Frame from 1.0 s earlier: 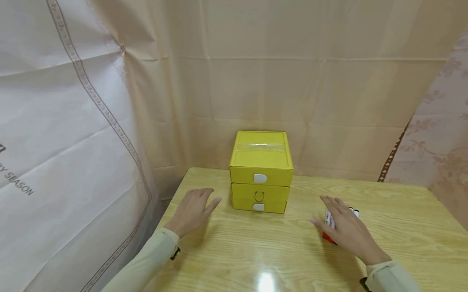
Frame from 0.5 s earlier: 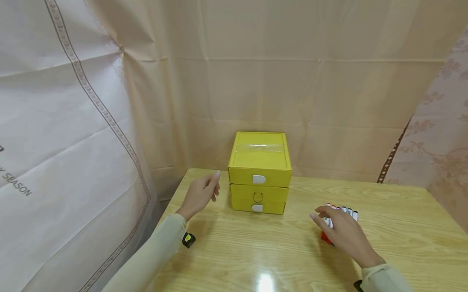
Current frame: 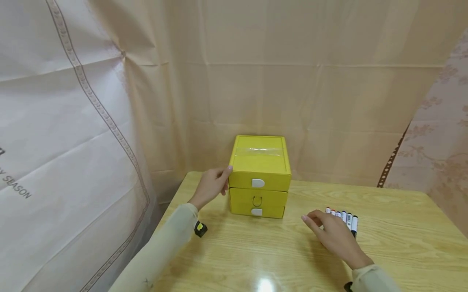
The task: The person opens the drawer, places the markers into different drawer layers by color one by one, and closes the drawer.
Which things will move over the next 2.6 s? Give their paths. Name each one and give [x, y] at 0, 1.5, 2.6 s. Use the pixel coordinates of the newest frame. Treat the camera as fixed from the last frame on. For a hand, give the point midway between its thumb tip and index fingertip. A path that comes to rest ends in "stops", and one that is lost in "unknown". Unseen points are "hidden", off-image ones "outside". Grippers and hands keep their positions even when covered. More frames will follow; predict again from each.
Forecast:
right hand: [303, 217] [268, 193] [257, 186]

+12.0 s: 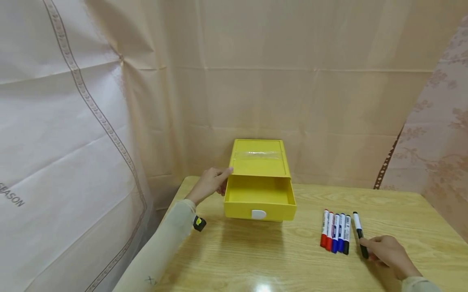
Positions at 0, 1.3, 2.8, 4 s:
black and white marker: [361, 234] [358, 224] [347, 215] [333, 203]
right hand: [362, 245] [360, 233] [348, 224] [336, 214]

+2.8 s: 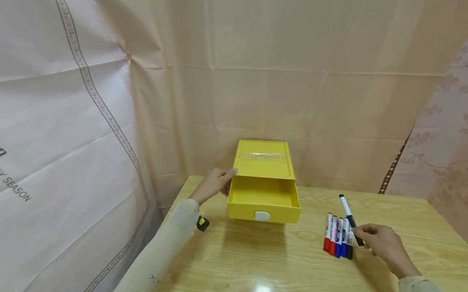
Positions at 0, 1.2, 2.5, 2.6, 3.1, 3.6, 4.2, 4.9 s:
black and white marker: [351, 219] [337, 207] [324, 197] [323, 196] [316, 194] [310, 191] [300, 188] [289, 187]
right hand: [352, 228] [341, 217] [328, 208] [327, 208] [321, 205] [316, 204] [309, 202] [300, 200]

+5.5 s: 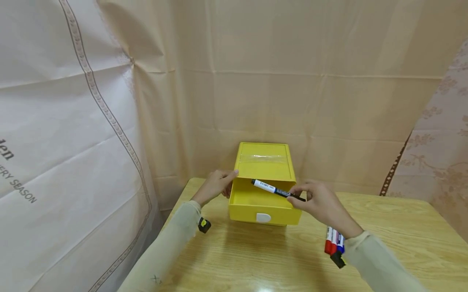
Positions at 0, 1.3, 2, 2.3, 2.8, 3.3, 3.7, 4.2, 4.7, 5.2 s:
black and white marker: [278, 191] [276, 204] hidden hidden hidden hidden hidden hidden hidden hidden
right hand: [289, 200] [280, 205] [297, 192] [310, 196] [329, 208] [347, 223] [356, 238] [355, 247] [354, 251] [353, 251]

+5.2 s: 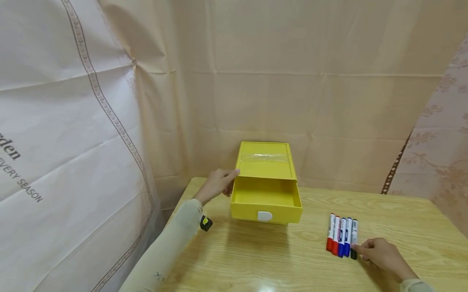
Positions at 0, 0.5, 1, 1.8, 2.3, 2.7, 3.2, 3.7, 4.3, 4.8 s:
white marker with black cap: [355, 239] [358, 240] [360, 239] [362, 238] [363, 233] [362, 231] [361, 228] [361, 225] [359, 221] [356, 217]
right hand: [354, 249] [359, 253] [363, 252] [366, 252] [367, 245] [367, 244] [365, 240] [365, 237] [362, 231] [359, 227]

